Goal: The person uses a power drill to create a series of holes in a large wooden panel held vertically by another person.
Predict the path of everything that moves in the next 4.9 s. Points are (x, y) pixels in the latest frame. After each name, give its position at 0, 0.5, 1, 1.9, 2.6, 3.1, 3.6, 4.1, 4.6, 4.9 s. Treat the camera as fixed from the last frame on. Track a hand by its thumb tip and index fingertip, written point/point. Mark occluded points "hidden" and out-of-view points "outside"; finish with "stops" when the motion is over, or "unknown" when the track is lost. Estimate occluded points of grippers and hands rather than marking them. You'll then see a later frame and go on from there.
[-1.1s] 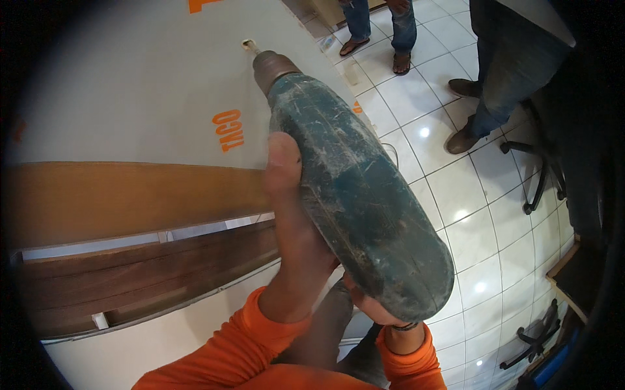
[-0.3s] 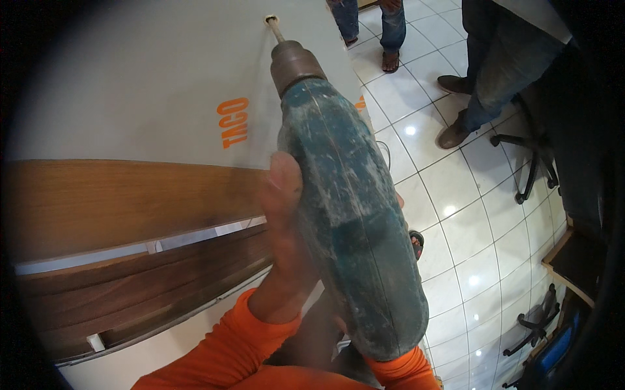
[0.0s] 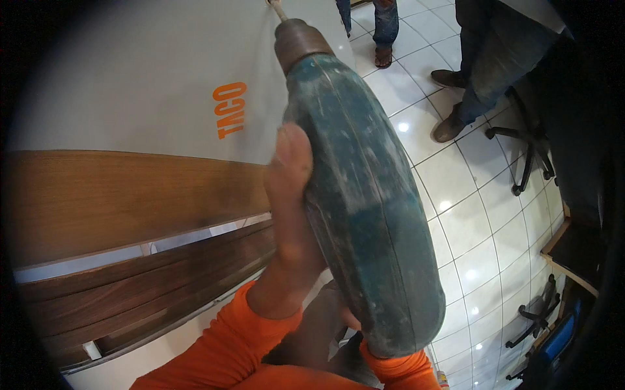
teal corded power drill: (357, 190) (338, 197) (366, 195) (414, 146) (391, 157) (406, 146) (388, 150) (406, 211) (379, 286) (334, 308)
left hand: (259, 132)/(338, 135) (249, 132)/(330, 142) (274, 119)/(357, 142) (304, 81)/(385, 93) (302, 98)/(372, 99) (319, 87)/(370, 79) (276, 84)/(364, 77) (382, 228)/(402, 158) (367, 275)/(382, 265) (310, 286)/(345, 295)
right hand: (342, 273)/(354, 254) (331, 272)/(347, 249) (346, 272)/(359, 251) (404, 251)/(413, 216) (372, 240)/(374, 221) (387, 238)/(397, 209) (355, 236)/(361, 215) (387, 283)/(388, 263) (368, 333)/(378, 304) (383, 332)/(394, 312)

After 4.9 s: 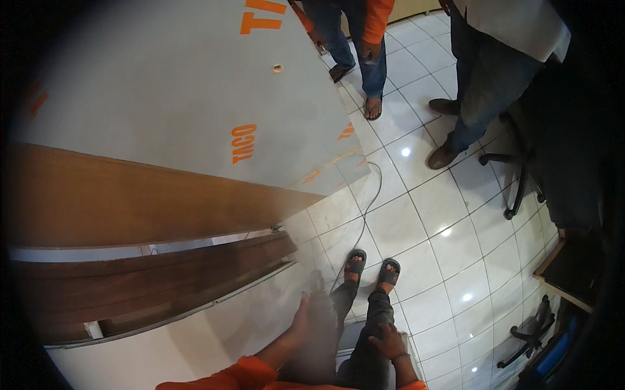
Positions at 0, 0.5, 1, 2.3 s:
teal corded power drill: (320, 314) (308, 324) (274, 327) (283, 336)
left hand: (300, 293)/(331, 303) (284, 302)/(317, 316) (251, 304)/(276, 316) (266, 315)/(288, 324)
right hand: (367, 342)/(379, 324) (353, 345)/(368, 332) (363, 357)/(373, 351) (364, 363)/(369, 360)

